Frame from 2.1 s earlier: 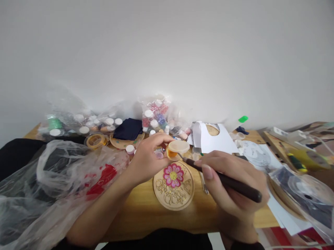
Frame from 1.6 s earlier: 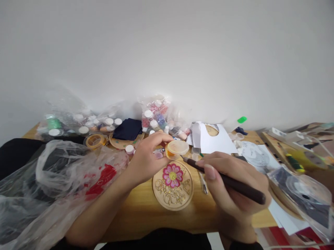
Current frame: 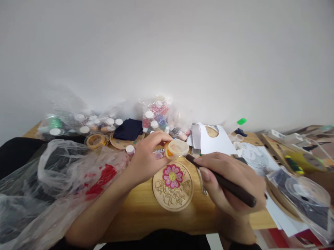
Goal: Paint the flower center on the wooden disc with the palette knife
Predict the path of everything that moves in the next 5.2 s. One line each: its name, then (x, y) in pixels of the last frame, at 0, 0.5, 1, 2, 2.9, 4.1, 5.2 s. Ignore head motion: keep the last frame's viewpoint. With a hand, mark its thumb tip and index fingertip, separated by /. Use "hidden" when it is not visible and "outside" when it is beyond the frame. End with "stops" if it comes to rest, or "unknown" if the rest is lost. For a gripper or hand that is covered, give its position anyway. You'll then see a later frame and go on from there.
palette knife with dark wooden handle: (213, 176) (222, 179) (214, 178) (218, 190) (225, 194) (217, 194) (219, 180)
right hand: (198, 168)/(196, 167) (205, 169)/(201, 170) (198, 168)/(195, 169) (202, 176)/(197, 181) (211, 182)/(205, 185) (202, 178)/(198, 187) (201, 169)/(199, 178)

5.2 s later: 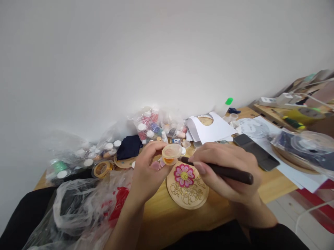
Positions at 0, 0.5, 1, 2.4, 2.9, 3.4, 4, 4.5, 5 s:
palette knife with dark wooden handle: (210, 167) (214, 169) (220, 171) (208, 171) (205, 168) (209, 171) (208, 157) (209, 164) (206, 171)
right hand: (192, 164)/(194, 172) (196, 163)/(198, 173) (201, 164)/(201, 173) (198, 165)/(193, 171) (201, 168)/(190, 168) (202, 169)/(192, 176) (200, 154)/(197, 158) (205, 165)/(194, 166) (201, 168)/(193, 178)

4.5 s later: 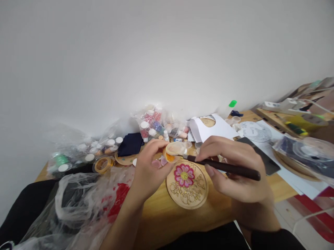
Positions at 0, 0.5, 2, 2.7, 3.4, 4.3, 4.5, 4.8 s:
palette knife with dark wooden handle: (213, 164) (210, 171) (205, 178) (210, 174) (207, 168) (209, 171) (210, 171) (216, 165)
right hand: (208, 165)/(198, 165) (205, 168)/(196, 178) (201, 177)/(192, 181) (203, 170)/(196, 176) (201, 168)/(191, 168) (210, 172)/(195, 180) (210, 170)/(195, 178) (212, 164)/(200, 171)

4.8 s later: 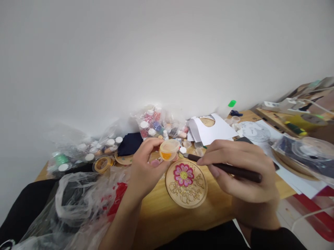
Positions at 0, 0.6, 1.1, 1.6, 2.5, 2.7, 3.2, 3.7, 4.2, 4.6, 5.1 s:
palette knife with dark wooden handle: (214, 165) (206, 166) (190, 164) (188, 165) (189, 164) (190, 164) (191, 163) (192, 164) (193, 160) (193, 156) (193, 160)
small lidded plastic cup of yellow paint: (169, 149) (173, 151) (167, 161) stops
left hand: (171, 157)/(168, 146) (180, 161)/(170, 150) (170, 163)/(166, 159) (169, 165)/(166, 161) (168, 166)/(166, 161) (167, 167)/(166, 161) (168, 167)/(167, 162) (170, 166)/(167, 161) (169, 167)/(166, 162) (169, 167)/(166, 161) (166, 167)/(165, 161)
right hand: (210, 164)/(198, 170) (203, 168)/(198, 168) (190, 163)/(187, 163) (189, 165)/(186, 166) (191, 164)/(189, 165) (192, 163)/(190, 164) (193, 161)/(191, 162) (194, 163)/(192, 164) (197, 159)/(195, 159) (196, 153)/(196, 153) (197, 159)/(197, 158)

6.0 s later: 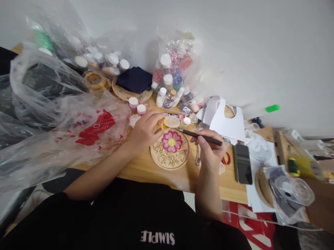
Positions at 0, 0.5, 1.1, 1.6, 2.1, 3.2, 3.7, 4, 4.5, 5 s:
small lidded plastic cup of yellow paint: (169, 122) (168, 122) (163, 117) (165, 118) stops
left hand: (163, 125)/(167, 119) (164, 126)/(167, 118) (162, 121)/(162, 114) (162, 122)/(162, 116) stops
right hand: (198, 136)/(197, 134) (202, 134)/(199, 132) (207, 135)/(205, 134) (198, 133)/(196, 133) (196, 133)/(195, 132) (195, 138)/(191, 137) stops

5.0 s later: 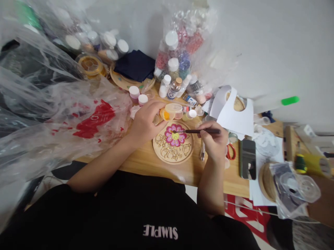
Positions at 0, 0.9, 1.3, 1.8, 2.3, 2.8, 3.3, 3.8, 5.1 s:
palette knife with dark wooden handle: (195, 131) (195, 131) (191, 129) (189, 129) (189, 128) (188, 125) (191, 127) (188, 127) (187, 128)
right hand: (201, 131)/(198, 131) (201, 131)/(197, 130) (193, 130)/(190, 130) (186, 129)/(182, 131) (184, 127)/(183, 131) (181, 125)/(182, 130) (186, 126)/(184, 130) stops

